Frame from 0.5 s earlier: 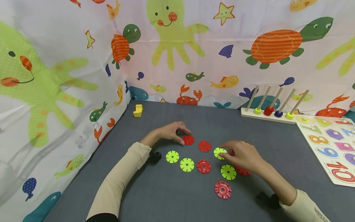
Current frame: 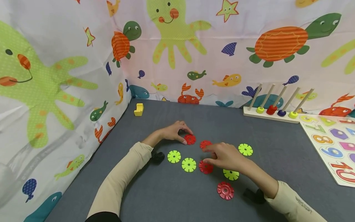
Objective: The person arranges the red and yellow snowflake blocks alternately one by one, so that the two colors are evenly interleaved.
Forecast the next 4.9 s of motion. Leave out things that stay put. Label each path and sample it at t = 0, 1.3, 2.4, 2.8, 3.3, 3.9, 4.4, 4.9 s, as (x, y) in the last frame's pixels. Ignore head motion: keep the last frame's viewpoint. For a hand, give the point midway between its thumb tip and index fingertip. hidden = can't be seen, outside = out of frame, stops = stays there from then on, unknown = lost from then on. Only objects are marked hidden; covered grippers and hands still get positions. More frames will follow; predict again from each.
red snowflake block: (190, 139) (164, 121) (163, 122) (163, 122) (163, 123) (163, 124) (163, 123) (166, 122)
yellow snowflake block: (174, 157) (174, 157) (173, 156) (178, 128) (177, 125) stops
left hand: (191, 138) (164, 121) (164, 122) (164, 122) (164, 123) (164, 123) (165, 122) (176, 123)
right hand: (203, 157) (176, 155) (174, 156) (179, 128) (178, 124) (176, 123) (177, 122) (196, 117)

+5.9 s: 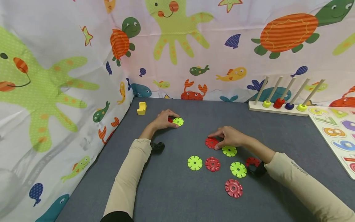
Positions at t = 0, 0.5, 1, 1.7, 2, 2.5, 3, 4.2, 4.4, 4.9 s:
red snowflake block: (211, 143) (212, 144) (209, 127) (191, 122) stops
left hand: (180, 122) (180, 122) (180, 122) (180, 122) (180, 122) (180, 121) (188, 119) (191, 123) stops
right hand: (212, 142) (212, 143) (209, 128) (192, 122) (191, 121) (190, 121) (193, 119) (195, 163) (195, 165) (197, 162)

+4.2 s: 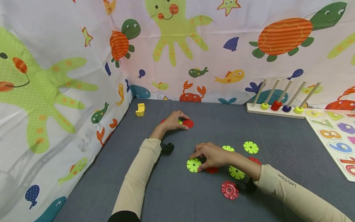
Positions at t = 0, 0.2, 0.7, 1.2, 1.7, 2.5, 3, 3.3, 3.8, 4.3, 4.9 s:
yellow snowflake block: (194, 165) (194, 165) (195, 163) (205, 127) (202, 124) stops
red snowflake block: (212, 170) (212, 170) (212, 170) (212, 170) (212, 170) (212, 170) (212, 170) (212, 170) (212, 170) (211, 166) (214, 150)
left hand: (190, 124) (190, 124) (190, 124) (190, 124) (190, 124) (190, 124) (192, 123) (200, 124) stops
right hand: (194, 164) (194, 166) (195, 164) (205, 129) (203, 124) (200, 123) (208, 120) (211, 144) (212, 165) (211, 165) (214, 150)

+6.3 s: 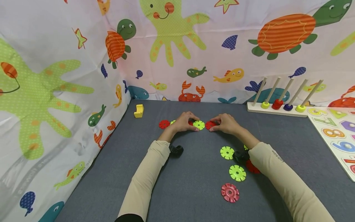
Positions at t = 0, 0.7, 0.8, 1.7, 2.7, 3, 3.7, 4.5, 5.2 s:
yellow snowflake block: (227, 152) (227, 152) (227, 152) (228, 153) (226, 127) stops
left hand: (200, 125) (205, 124) (208, 124) (212, 126) (213, 126) (213, 126) (213, 126) (224, 126) (224, 127)
right hand: (211, 125) (223, 135) (226, 141) (227, 153) (226, 127) (225, 127) (223, 126) (250, 161) (254, 165)

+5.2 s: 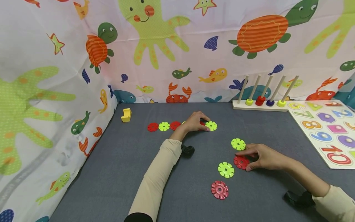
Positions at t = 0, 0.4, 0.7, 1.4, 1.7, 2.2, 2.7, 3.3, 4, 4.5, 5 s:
red snowflake block: (242, 162) (242, 163) (243, 150) (226, 126) stops
yellow snowflake block: (238, 144) (238, 144) (238, 144) (238, 144) (238, 144) (238, 144) (238, 144) (239, 144) (239, 143) (240, 143) (240, 127)
left hand: (211, 126) (211, 126) (211, 126) (211, 126) (211, 126) (211, 126) (213, 124) (226, 127) stops
right hand: (240, 161) (240, 162) (241, 150) (226, 126) (225, 126) (223, 126) (233, 131) (238, 142) (239, 143) (239, 142) (240, 127)

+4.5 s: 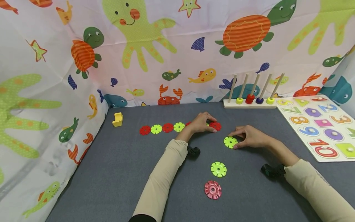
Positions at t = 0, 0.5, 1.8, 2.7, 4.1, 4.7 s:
yellow snowflake block: (231, 142) (231, 126) (227, 126) stops
red snowflake block: (213, 189) (213, 189) (213, 189) (213, 189) (213, 192) (228, 146)
left hand: (217, 126) (217, 126) (219, 125) (227, 126) stops
right hand: (230, 141) (231, 126) (229, 126) (217, 180) (213, 191) (228, 147)

